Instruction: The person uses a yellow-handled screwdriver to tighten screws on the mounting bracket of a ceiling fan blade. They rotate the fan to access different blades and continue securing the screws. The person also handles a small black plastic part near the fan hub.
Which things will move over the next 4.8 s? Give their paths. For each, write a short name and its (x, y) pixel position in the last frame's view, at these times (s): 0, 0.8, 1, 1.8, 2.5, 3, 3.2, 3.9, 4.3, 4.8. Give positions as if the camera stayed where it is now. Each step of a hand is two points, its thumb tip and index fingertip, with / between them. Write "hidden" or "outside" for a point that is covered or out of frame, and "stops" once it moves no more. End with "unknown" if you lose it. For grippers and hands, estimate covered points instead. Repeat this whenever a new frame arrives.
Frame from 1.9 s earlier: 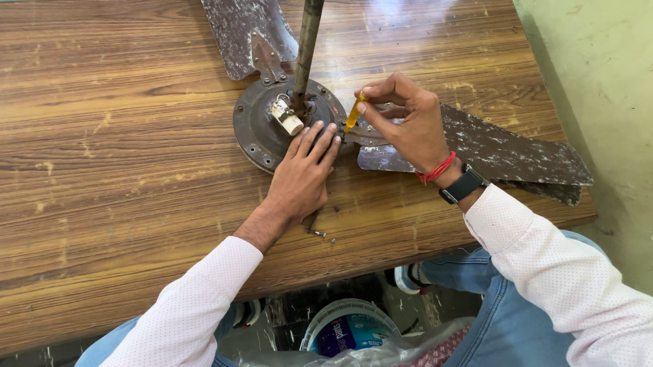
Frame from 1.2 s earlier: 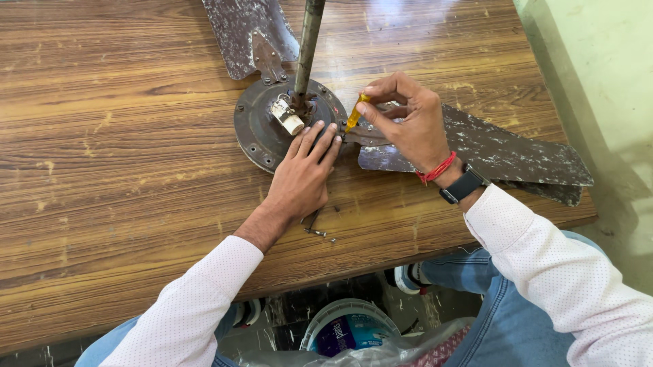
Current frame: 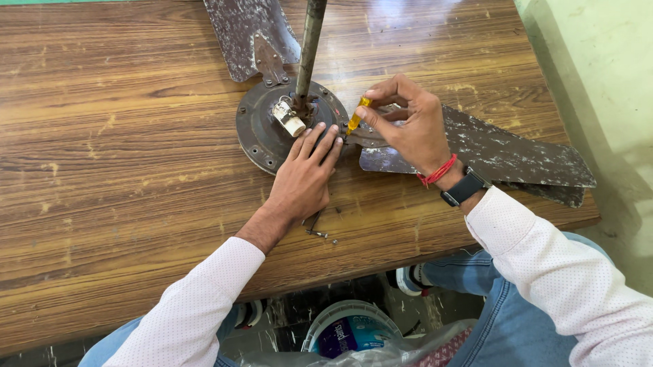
right hand: (361, 111)/(369, 98) (364, 105)/(369, 97) (363, 106)/(368, 98) (363, 106)/(370, 98) (367, 101)/(370, 96) stops

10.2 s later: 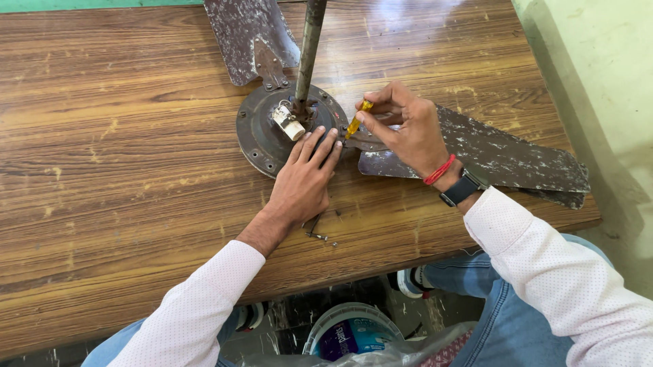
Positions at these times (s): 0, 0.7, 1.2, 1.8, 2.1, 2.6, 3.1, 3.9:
yellow-handled screwdriver: (356, 121) (357, 120) (356, 120) (356, 122) (356, 124) (355, 125) (355, 130) (378, 203)
right hand: (361, 114)/(369, 104) (362, 115)/(371, 91) (359, 118)/(362, 96) (359, 117)/(368, 102) (358, 120)/(366, 107) (353, 124)/(362, 112) (351, 128)/(361, 120) (381, 199)/(386, 182)

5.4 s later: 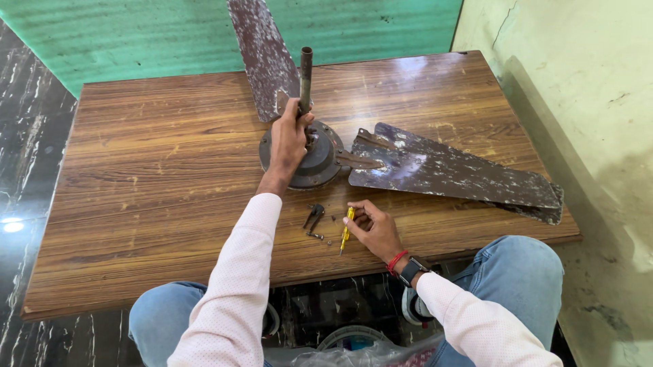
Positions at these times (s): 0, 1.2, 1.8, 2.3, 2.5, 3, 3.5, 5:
yellow-handled screwdriver: (347, 226) (350, 225) (351, 228) (350, 230) (350, 229) (353, 224) (363, 222) (358, 158)
brown ceiling fan with downrod: (301, 153) (304, 155) (302, 154) (302, 154) (303, 154) (299, 149) (291, 137) (294, 134)
paint-speckled brown fan blade: (393, 138) (393, 138) (393, 138) (393, 138) (393, 138) (393, 138) (393, 138) (414, 158)
left hand: (309, 111)/(306, 106) (300, 125)/(290, 121) (296, 116)/(281, 103) (316, 108)/(299, 91) (316, 116)/(302, 96) (327, 150)/(280, 120) (327, 143)/(279, 120) (326, 162)/(291, 121)
right hand: (346, 221)/(349, 206) (348, 218)/(351, 204) (350, 221)/(352, 207) (348, 222)/(351, 207) (349, 222)/(352, 207) (351, 216)/(354, 201) (357, 209)/(354, 199) (337, 162)/(345, 143)

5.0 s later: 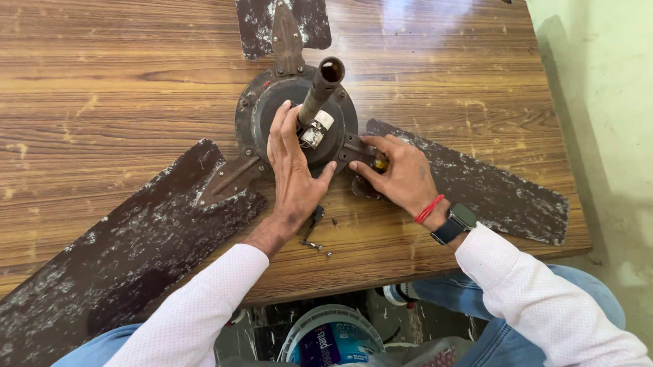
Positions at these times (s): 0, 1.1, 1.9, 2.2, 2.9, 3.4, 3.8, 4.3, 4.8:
paint-speckled brown fan blade: (464, 185) (466, 188) (465, 196) stops

